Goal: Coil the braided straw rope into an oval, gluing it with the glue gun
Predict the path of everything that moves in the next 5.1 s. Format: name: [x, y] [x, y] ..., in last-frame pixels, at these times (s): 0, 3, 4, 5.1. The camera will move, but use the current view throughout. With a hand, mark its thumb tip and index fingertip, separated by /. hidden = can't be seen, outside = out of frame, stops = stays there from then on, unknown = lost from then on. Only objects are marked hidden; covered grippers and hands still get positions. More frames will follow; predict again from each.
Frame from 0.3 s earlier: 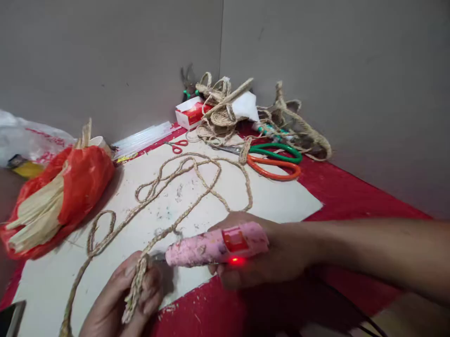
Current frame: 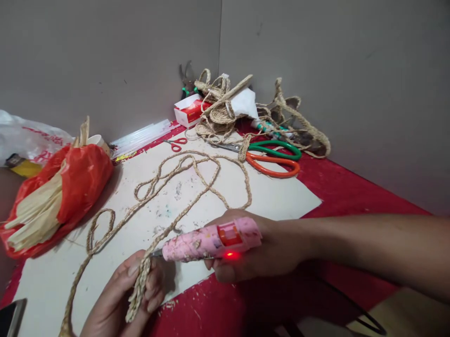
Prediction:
pink hot glue gun: [211, 242] [215, 243] hidden [225, 324]
braided straw rope with coiled end: [139, 286] [144, 287] [145, 285] [100, 312]
left hand: [146, 269]/[143, 272] [154, 267]/[148, 268] [153, 264]/[147, 267] [100, 278]/[112, 272]
right hand: [217, 283]/[210, 288] [218, 282]/[179, 278] unknown

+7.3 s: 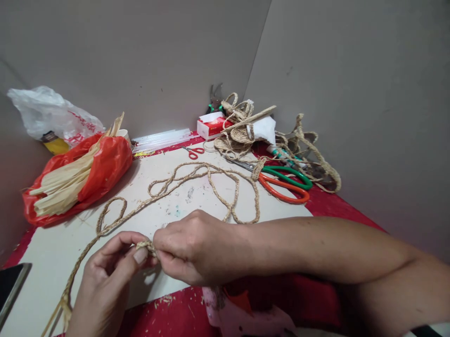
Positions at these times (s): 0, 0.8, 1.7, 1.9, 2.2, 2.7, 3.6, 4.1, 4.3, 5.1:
braided straw rope with coiled end: [148, 250] [149, 253] [148, 261] [147, 282] [150, 274] [153, 257] [149, 240] [151, 232] [148, 237] [132, 240]
left hand: [146, 246]/[144, 243] [142, 244]/[141, 249] [136, 258]/[127, 238] [133, 263]/[127, 240] [132, 254]/[120, 250] [131, 250]/[113, 248] [114, 233]/[108, 230] [153, 244]/[151, 244] [146, 238]/[144, 232] [130, 237]/[131, 230]
right hand: [162, 258]/[170, 264] [159, 259]/[172, 260] [159, 272]/[163, 261] [160, 271]/[165, 267] [151, 312]/[154, 264] [160, 269]/[147, 259] [159, 249]/[146, 236] [157, 243]/[145, 225] [156, 250]/[146, 234] [161, 247]/[139, 241]

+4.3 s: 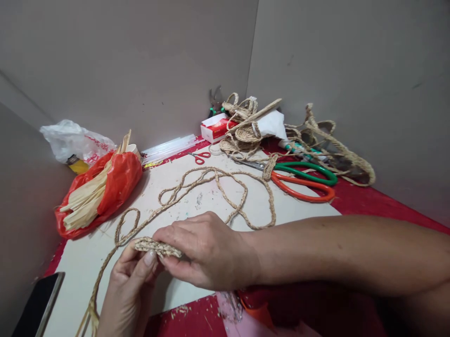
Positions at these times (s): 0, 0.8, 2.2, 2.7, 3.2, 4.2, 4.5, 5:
pink hot glue gun: [243, 324] [243, 324] [237, 304] [214, 215] [230, 245] [221, 244] stops
braided straw rope with coiled end: [157, 247] [143, 251] [141, 244] [142, 250] [165, 258] stops
left hand: [155, 249]/[154, 243] [141, 248]/[143, 241] [135, 246]/[128, 245] [139, 247]/[132, 247] [163, 259]/[153, 244] unknown
right hand: [165, 260]/[154, 245] [169, 257]/[149, 251] [278, 309]/[218, 261] [226, 229]/[200, 198] [230, 272]/[244, 275] [216, 273]/[237, 266] stops

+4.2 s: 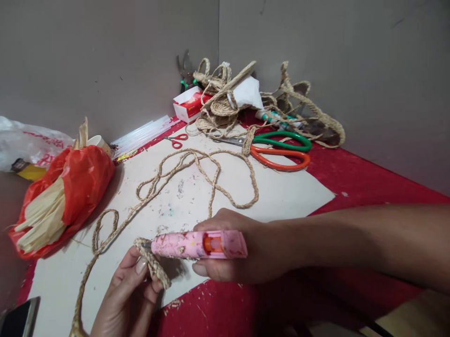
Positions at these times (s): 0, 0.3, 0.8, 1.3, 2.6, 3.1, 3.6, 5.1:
pink hot glue gun: [198, 245] [199, 245] [200, 247] [201, 250] [204, 261] [206, 265] [208, 273] outside
braided straw rope with coiled end: [152, 263] [153, 263] [151, 263] [148, 265] hidden hidden [135, 259] [84, 300]
right hand: [200, 271]/[221, 258] [203, 273]/[223, 260] [200, 274]/[223, 261] [202, 276]/[227, 262] [210, 288]/[232, 271] [214, 294]/[235, 277] [215, 302]/[238, 279] [89, 298]/[92, 283]

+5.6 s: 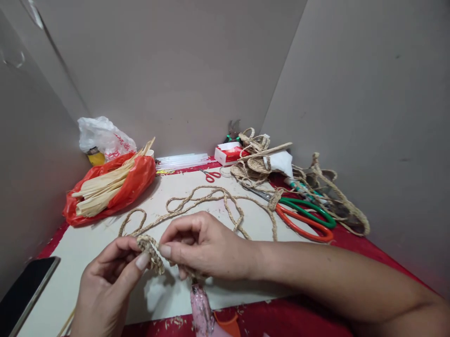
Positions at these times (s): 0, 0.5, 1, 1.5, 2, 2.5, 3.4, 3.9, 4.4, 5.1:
braided straw rope with coiled end: [151, 253] [153, 251] [157, 252] [158, 258] [151, 251] [141, 244] [144, 250] [136, 258] [133, 268] [134, 273]
left hand: [146, 253]/[138, 247] [149, 253]/[139, 246] [154, 253]/[145, 245] [155, 256]/[150, 250] [148, 246]/[145, 240] [137, 242]/[130, 227] [157, 260]/[145, 232] [153, 259]/[140, 248] [153, 260]/[138, 257] [155, 262]/[142, 262]
right hand: [157, 265]/[164, 255] [164, 259]/[169, 262] [166, 253]/[160, 252] [167, 260]/[160, 262] [159, 298]/[148, 250] [163, 275]/[157, 248] [171, 261]/[163, 253] [173, 267]/[163, 255] [171, 266]/[167, 262] [170, 270]/[166, 262]

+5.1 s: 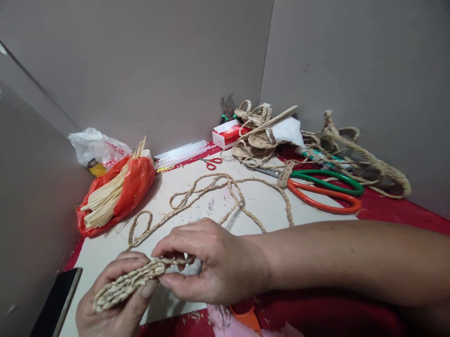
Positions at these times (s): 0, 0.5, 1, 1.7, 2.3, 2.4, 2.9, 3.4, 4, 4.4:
braided straw rope with coiled end: [129, 285] [141, 238] [149, 213] [144, 226] [143, 254] [145, 255] [145, 256] [124, 256] [132, 269] [153, 245]
left hand: [152, 269]/[140, 271] [147, 267]/[129, 246] [121, 259]/[119, 274] [144, 255]/[132, 246] [146, 256]/[142, 253] [148, 258]/[143, 254] [156, 259]/[150, 250] [125, 252]/[118, 252] unknown
right hand: [164, 277]/[159, 270] [170, 243]/[164, 241] [173, 212]/[169, 212] [170, 228]/[166, 224] [160, 273]/[153, 236] [160, 272]/[155, 243] [164, 261]/[170, 264] [161, 244]/[170, 236] [163, 259]/[162, 254] [174, 233]/[175, 231]

